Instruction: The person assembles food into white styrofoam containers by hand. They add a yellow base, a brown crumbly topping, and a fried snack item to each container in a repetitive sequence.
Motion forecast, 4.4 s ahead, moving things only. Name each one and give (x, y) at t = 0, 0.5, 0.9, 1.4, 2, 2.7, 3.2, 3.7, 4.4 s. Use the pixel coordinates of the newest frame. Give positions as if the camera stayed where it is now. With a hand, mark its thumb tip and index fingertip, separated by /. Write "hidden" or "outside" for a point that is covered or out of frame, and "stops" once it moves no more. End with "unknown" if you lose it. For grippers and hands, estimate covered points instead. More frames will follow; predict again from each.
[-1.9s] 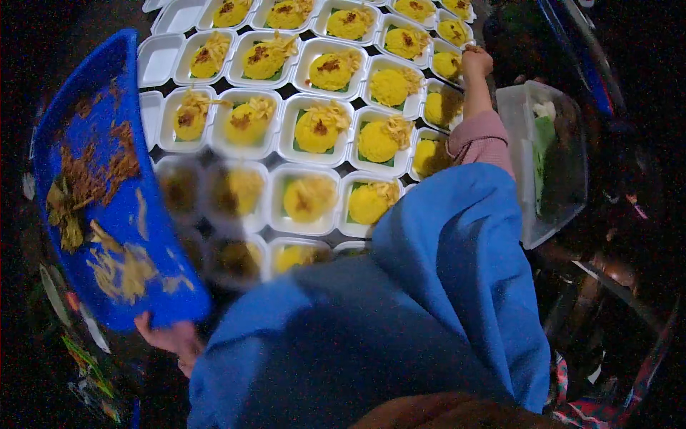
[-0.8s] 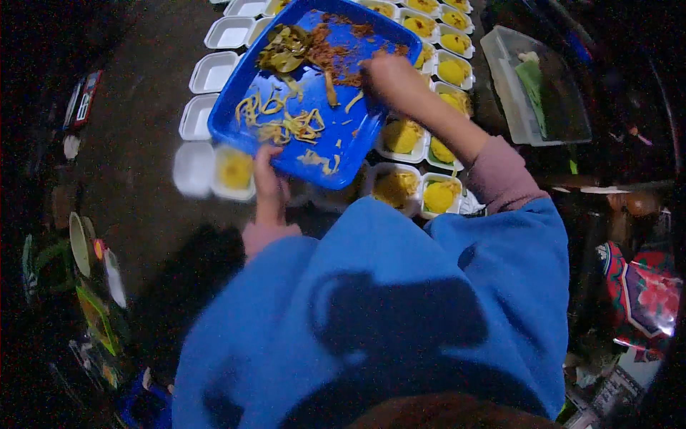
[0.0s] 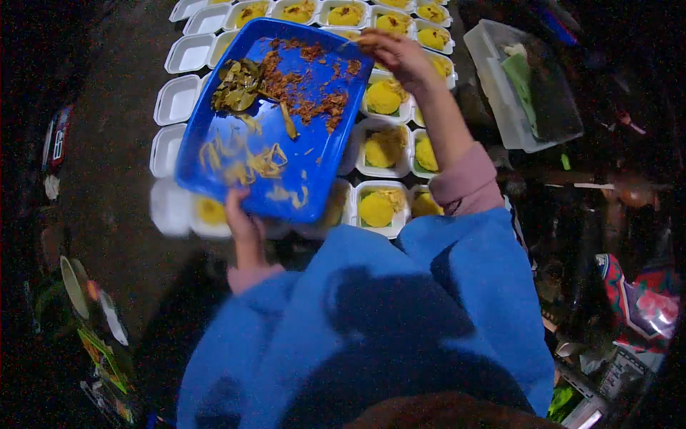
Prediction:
blue plastic tray: (273, 120) (251, 128) (255, 127) (253, 126) (256, 123) (247, 130) (272, 127) (279, 124) (285, 125)
left hand: (241, 189)/(244, 183) (224, 211)/(225, 202) (225, 210)/(226, 199) (225, 207)/(226, 196) (227, 205)/(227, 192) (221, 212)/(221, 202) (242, 192)/(244, 193) (247, 188)/(250, 184) (246, 190)/(250, 191)
right hand: (373, 40)/(365, 37) (400, 51)/(402, 46) (406, 50)/(408, 45) (446, 68)/(448, 65) (439, 59)/(440, 55) (406, 42)/(407, 39) (344, 62)/(343, 45) (321, 78)/(314, 66) (290, 85)/(290, 63)

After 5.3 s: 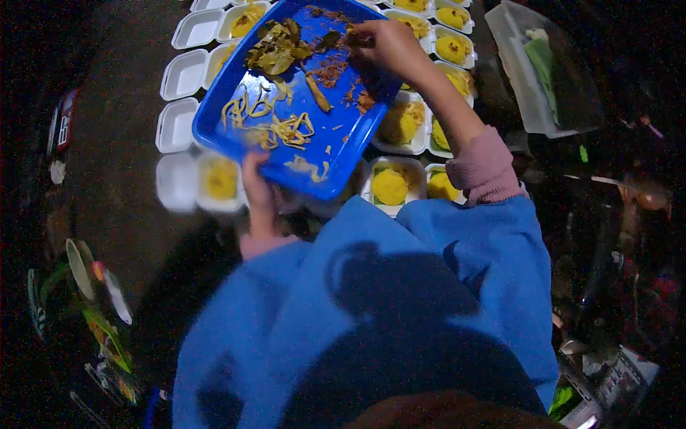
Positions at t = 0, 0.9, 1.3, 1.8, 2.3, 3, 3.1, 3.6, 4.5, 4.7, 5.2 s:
blue plastic tray: (303, 91) (298, 77) (284, 86) (280, 84) (286, 84) (309, 86) (303, 87) (275, 82) stops
pinch of brown crumbly topping: (352, 39) (435, 81) (415, 66) (460, 80) (458, 81) hidden hidden hidden hidden hidden hidden
left hand: (257, 155)/(260, 155) (248, 145)/(250, 129) (245, 156)/(246, 145) (243, 155)/(244, 141) (243, 153)/(244, 144) (263, 148)/(266, 146) (260, 147)/(263, 146) (243, 151)/(242, 138) stops
right hand: (359, 51)/(353, 35) (433, 86)/(434, 78) (417, 70)/(416, 62) (460, 79)/(459, 74) (459, 82)/(459, 77) (374, 50)/(373, 38) (383, 41)/(382, 36) (419, 121)/(417, 115) (432, 115)/(429, 111) (446, 117)/(441, 114) (456, 128)/(462, 125)

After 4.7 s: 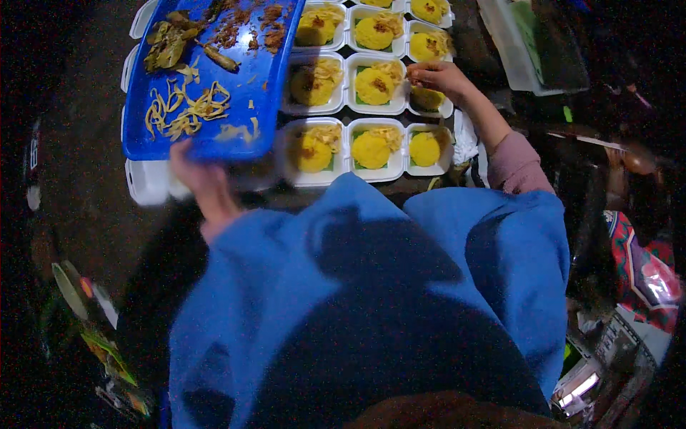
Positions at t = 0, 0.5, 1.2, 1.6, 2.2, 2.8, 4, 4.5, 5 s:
blue plastic tray: (210, 60) (209, 61) (233, 62) (247, 65) (244, 67) (224, 63) (222, 61) (208, 78) (262, 62)
left hand: (184, 140)/(185, 124) (181, 139)/(184, 125) (203, 140)/(205, 129) (200, 140)/(204, 138) (196, 137)/(203, 124) (188, 141)/(191, 125) (185, 142)/(191, 128) (178, 164)/(181, 149) (209, 128)/(216, 120)
right hand: (417, 72)/(412, 70) (432, 84)/(439, 81) (435, 62)/(441, 60) (317, 33)/(318, 12) (347, 25)/(348, 20) (382, 144)/(378, 138) (434, 130)/(435, 127) (433, 133)/(439, 128) (348, 43)/(345, 32)

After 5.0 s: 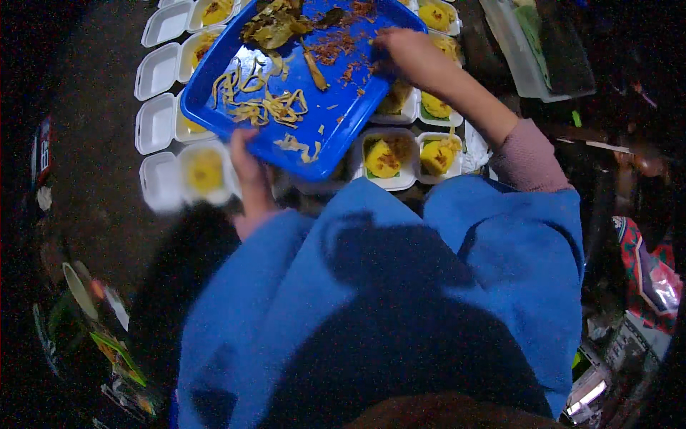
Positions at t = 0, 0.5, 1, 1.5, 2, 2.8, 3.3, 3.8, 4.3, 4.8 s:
blue plastic tray: (300, 70) (302, 74) (308, 80) (307, 78) (290, 69) (277, 71) (293, 72) (292, 69) (287, 70) (285, 73)
left hand: (245, 130)/(252, 123) (242, 138)/(248, 131) (250, 142)/(254, 140) (240, 137)/(245, 131) (230, 131)/(236, 126) (229, 146)/(231, 136) (241, 143)/(245, 131) (238, 142)/(243, 139) (237, 148)/(240, 151) (234, 152)/(236, 155)
right hand: (383, 60)/(381, 49) (343, 56)/(340, 46) (405, 11)/(402, 15) (453, 71)/(446, 64) (442, 154)/(446, 151) (448, 105)/(449, 99) (355, 48)/(355, 40) (382, 18)/(379, 12) outside (434, 3)/outside

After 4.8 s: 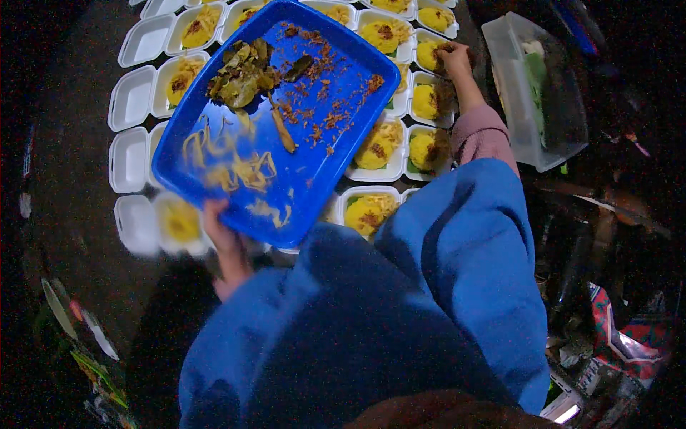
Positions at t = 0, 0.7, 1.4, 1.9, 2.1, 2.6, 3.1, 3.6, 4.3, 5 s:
blue plastic tray: (273, 120) (272, 124) (271, 131) (263, 137) (262, 136) (264, 126) (266, 114) (248, 118) (248, 116) (265, 103)
left hand: (216, 199)/(218, 201) (224, 200)/(229, 197) (218, 203)/(226, 205) (214, 209)/(220, 208) (214, 209)/(217, 198) (214, 201)/(222, 202) (221, 198)/(225, 201) (205, 218)/(207, 212) (203, 214)/(202, 201) (221, 197)/(225, 192)
right hand: (438, 49)/(442, 45) (381, 85)/(381, 82) (337, 64)/(329, 51) (348, 71)/(343, 66) (332, 100)/(327, 86) (324, 112)/(318, 100) (400, 22)/(393, 18) (447, 16)/(453, 14) (455, 12)/(459, 10) (341, 89)/(337, 79)

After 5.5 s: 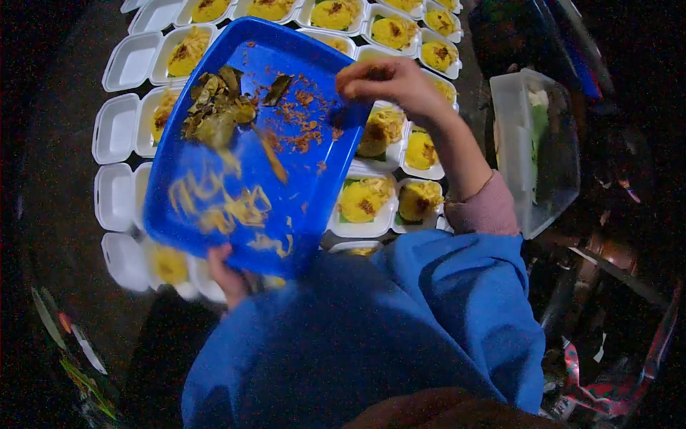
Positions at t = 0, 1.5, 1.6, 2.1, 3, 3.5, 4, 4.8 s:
blue plastic tray: (255, 147) (208, 173) (209, 174) (209, 169) (203, 176) (160, 186) hidden hidden
left hand: (221, 245)/(224, 241) (188, 274)/(190, 259) (187, 272)/(189, 260) (192, 262)/(196, 248) (183, 264)/(186, 254) (177, 294)/(179, 287) unknown
right hand: (355, 88)/(347, 80) (408, 32)/(409, 25) (406, 29)/(406, 23) (284, 110)/(287, 98) (335, 17)/(345, 14) (253, 18)/(258, 9) unknown

